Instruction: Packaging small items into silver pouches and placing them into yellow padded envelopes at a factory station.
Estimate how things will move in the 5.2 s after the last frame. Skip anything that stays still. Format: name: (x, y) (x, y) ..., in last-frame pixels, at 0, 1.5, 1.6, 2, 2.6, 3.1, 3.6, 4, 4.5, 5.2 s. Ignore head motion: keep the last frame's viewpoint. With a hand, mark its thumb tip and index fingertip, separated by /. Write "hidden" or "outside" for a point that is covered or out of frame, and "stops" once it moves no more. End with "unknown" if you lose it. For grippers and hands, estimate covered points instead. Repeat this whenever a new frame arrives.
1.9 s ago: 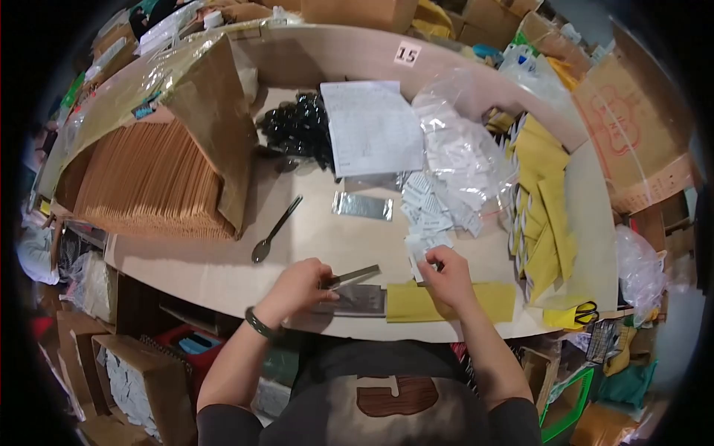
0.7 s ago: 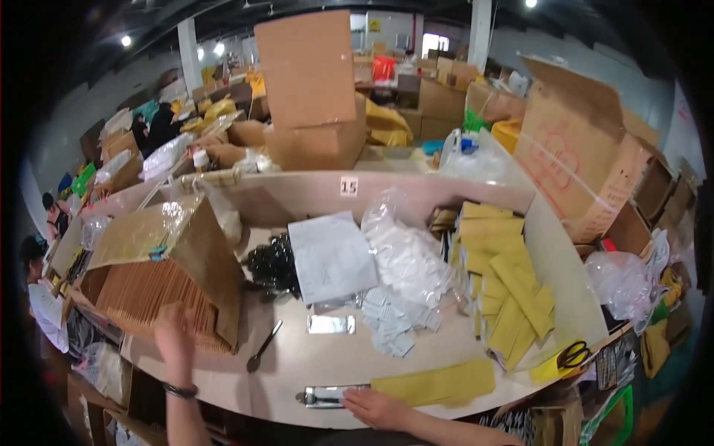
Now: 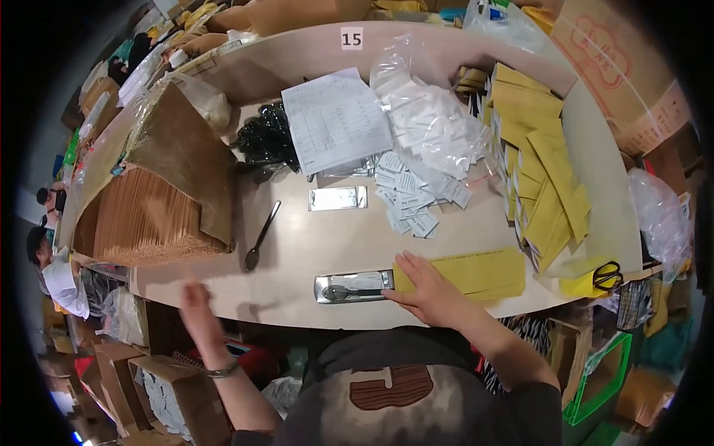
metal loading scoop: (355, 288) (350, 269) (347, 269) (360, 270) (366, 265) (347, 303) (341, 298) stops
yellow envelope: (460, 277) (560, 223) (562, 224) (558, 250) stops
yellow envelope: hidden (455, 284) (455, 284) (455, 284) (466, 284) (451, 284) (441, 289) stops
black plastic spoon: (262, 236) (262, 236) (262, 236) (262, 236) (262, 236) (262, 236) (262, 236) (272, 226) (269, 234) (270, 275)
small white sachets: hidden hidden hidden hidden hidden hidden hidden (381, 183) (344, 200) (332, 219)
left hand: (193, 282)/(200, 283) (338, 313)/(316, 309) (338, 313)/(316, 309) (355, 321)/(335, 313) (345, 313)/(332, 284) (338, 326)/(339, 287) (303, 305)/(292, 279) (273, 260)/(263, 243) (271, 255)/(264, 246) (271, 290)/(266, 284)
right hand: (401, 305)/(383, 294) (536, 186)/(544, 164) (534, 191)/(542, 167) (560, 228)/(573, 195) (401, 299)/(417, 292) (377, 294)/(385, 294) (461, 187)/(463, 183) (390, 185)/(393, 181) (355, 204)/(359, 200) (342, 223)/(346, 217)

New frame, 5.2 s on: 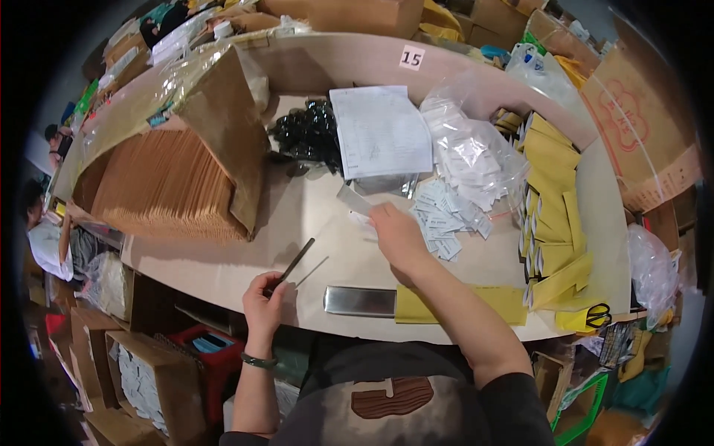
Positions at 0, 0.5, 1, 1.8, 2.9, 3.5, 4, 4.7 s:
metal loading scoop: (360, 302) (360, 302) (360, 302) (360, 302) (388, 292) (465, 316) (390, 304) (368, 295)
yellow envelope: (462, 306) (466, 306) (468, 304) (449, 312) (465, 304) (574, 241) stops
black plastic spoon: (290, 268) (363, 305) (365, 306) (365, 306) hidden hidden hidden hidden
silver pouch: (358, 202) (363, 298) (360, 297) (360, 297) hidden hidden hidden hidden
printed paper sheet: (379, 132) (379, 132) (379, 132) (379, 132) (379, 132) (379, 132) (379, 132) (378, 114)
left hand: (284, 283)/(280, 276) (344, 305)/(341, 301) (195, 201)/(192, 192) (333, 294)/(319, 281) (378, 306)/(378, 279) (421, 353)/(435, 321) (362, 327)/(365, 288) (391, 149)/(391, 135)
right hand: (372, 228)/(376, 223) (391, 312)/(382, 294) (392, 325)/(380, 307) (388, 325)/(380, 304) (401, 318)/(399, 305) (434, 323)/(441, 299) (425, 298)/(433, 304) (474, 212)/(475, 207)

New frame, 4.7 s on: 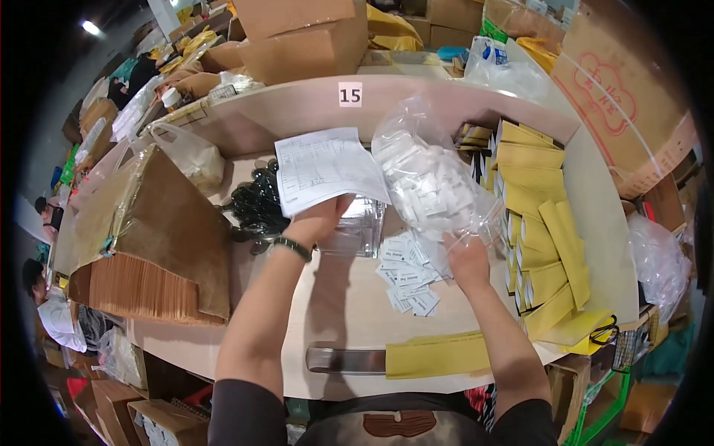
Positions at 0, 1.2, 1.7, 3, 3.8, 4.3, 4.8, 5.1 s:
yellow envelope: (446, 356) (446, 356) (446, 356) (459, 353) (463, 349) (447, 360) (445, 366) (450, 352)
black plastic spoon: hidden hidden (281, 270) (348, 379) (348, 379) (348, 379) hidden hidden
stack of silver pouches: (351, 229) (356, 294) stops
small white sachets: hidden (398, 295) (419, 299) hidden hidden hidden hidden hidden
printed paper sheet: (328, 169) (341, 198) stops
left hand: (349, 202)/(347, 187) (307, 255)/(315, 243) (280, 289)/(289, 270) (272, 334)/(273, 333) (138, 294)/(139, 289) (321, 358)/(315, 349) (379, 367)/(372, 349) (339, 369)/(324, 355)
right hand: (452, 246)/(453, 240) (412, 298)/(414, 291) (420, 308)/(424, 303) (371, 372)/(361, 359) (399, 372)/(385, 361) (388, 374)/(374, 361) (390, 377)/(382, 359) (382, 370)/(380, 363)

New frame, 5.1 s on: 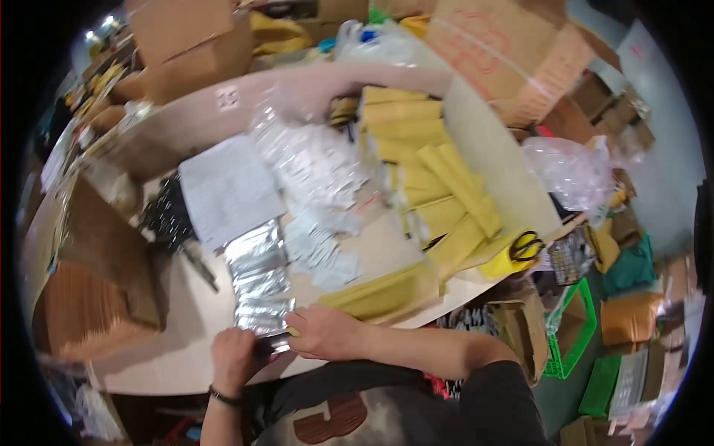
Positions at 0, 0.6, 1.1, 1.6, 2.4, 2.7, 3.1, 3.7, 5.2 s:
metal loading scoop: (274, 345) (273, 320) (348, 299) (292, 297) (292, 337) (276, 337) stops
yellow envelope: (363, 307) (437, 198) (453, 190) stops
yellow envelope: (382, 297) (382, 297) (396, 289) (380, 294) (359, 311) (359, 311) (359, 311) (359, 311) (380, 309)
silver pouch: hidden hidden hidden hidden hidden (262, 312) (262, 312) (256, 311) (278, 328)
small white sachets: hidden hidden hidden hidden hidden (373, 225) (294, 237) (258, 302) hidden
left hand: (271, 355)/(251, 342) (281, 358)/(267, 359) (338, 354)/(335, 322) (283, 341)/(262, 314) (287, 357)/(273, 330) (225, 350)/(216, 332) (204, 271)/(204, 264) (203, 278)/(201, 274) (101, 309)/(98, 310)
right hand: (305, 341)/(299, 334) (429, 159)/(436, 164) (356, 328)/(344, 310) (330, 312)/(344, 311) (334, 199)/(338, 201) (378, 240)/(377, 234) (308, 234)/(317, 233) (273, 314)/(270, 302) (323, 344)/(310, 325)

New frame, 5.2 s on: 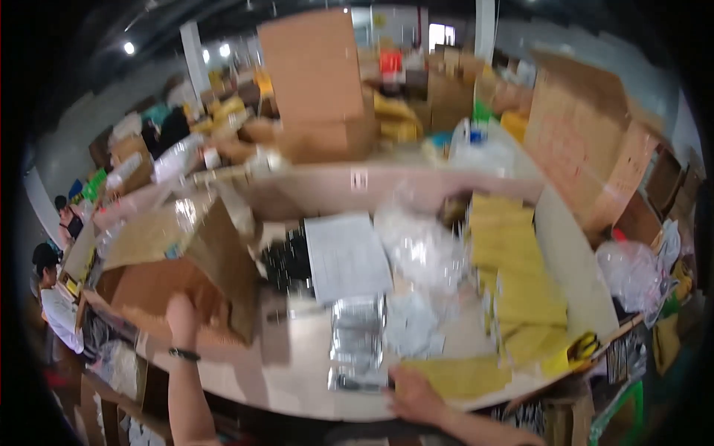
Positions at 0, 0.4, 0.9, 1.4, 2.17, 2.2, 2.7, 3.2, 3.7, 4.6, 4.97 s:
metal loading scoop: (359, 381) (359, 381) (359, 381) (359, 381) (362, 352) (359, 348) (384, 383) (354, 373) (351, 407) (338, 394) (338, 394)
yellow envelope: (452, 379) (451, 373) (433, 387) (430, 391) (520, 295) (527, 292) (527, 292) (527, 292) (527, 292) hidden hidden
yellow envelope: hidden hidden (455, 364) (455, 364) (455, 364) (455, 364) (426, 384) (436, 380) (437, 379) (425, 382) (425, 382)
wooden chopsticks: hidden (341, 383) (366, 369) (358, 377) hidden hidden hidden hidden hidden hidden hidden
left hand: (190, 298)/(186, 298) (285, 373)/(289, 369) (326, 376)/(324, 371) (343, 376)/(335, 367) (352, 391)/(335, 377) (354, 394)/(339, 380) (367, 430)/(379, 402) (337, 408)/(324, 392) (320, 432)/(319, 403) (308, 390)/(307, 372) (297, 321)/(299, 309)
right hand: (389, 400)/(384, 381) (404, 397)/(387, 386) (380, 406)/(380, 387) (380, 406)/(383, 388) (434, 359)/(440, 353) (444, 362)/(449, 354) (398, 417)/(385, 387) (382, 400)/(401, 398) (385, 394)/(393, 394) (465, 294)/(466, 293) (410, 341)/(410, 337)

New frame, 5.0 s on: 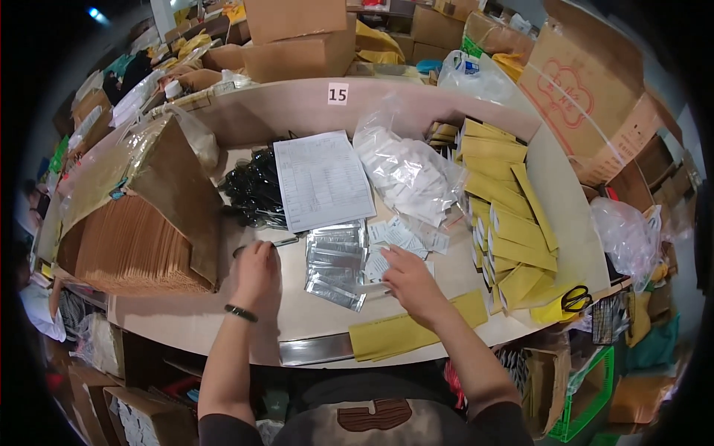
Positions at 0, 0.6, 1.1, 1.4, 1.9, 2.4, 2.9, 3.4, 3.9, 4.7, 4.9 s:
metal loading scoop: (317, 350) (317, 350) (317, 350) (317, 350) (317, 350) (317, 350) (317, 350) (317, 350) (341, 317) (346, 334) (339, 345)
yellow envelope: (416, 328) (416, 328) (416, 328) (416, 328) (422, 325) (431, 327) (427, 321) (413, 334) (501, 282) (536, 226) (536, 226)
yellow envelope: hidden hidden hidden hidden hidden hidden hidden (432, 326) (432, 326) (445, 315) (432, 322)
black plastic spoon: (271, 244) (271, 291) (301, 319) (289, 325) (324, 337) (324, 337) (324, 337) hidden hidden hidden hidden
silver pouch with white sachets: hidden (373, 259) (339, 294) (324, 336) (320, 332) (325, 331) (325, 331) hidden hidden hidden hidden
wooden chopsticks: hidden hidden hidden hidden hidden hidden (304, 339) (340, 322) hidden hidden hidden
left hand: (268, 259)/(269, 245) (267, 309)/(260, 306) (287, 334)/(286, 331) (276, 340)/(276, 334) (273, 308)/(274, 304) (165, 247)/(164, 246) (255, 343)/(257, 339) (342, 337)/(331, 320) (319, 351)/(299, 335) (322, 366)/(312, 331) (331, 366)/(331, 327)
right hand: (395, 278)/(395, 274) (404, 268)/(402, 260) (352, 298)/(355, 293) (338, 331)/(335, 319) (356, 351)/(342, 340) (368, 352)/(355, 343) (371, 349)/(354, 340) (360, 355)/(354, 329) (418, 299)/(422, 296) (378, 326)/(389, 328) (358, 337)/(364, 334)

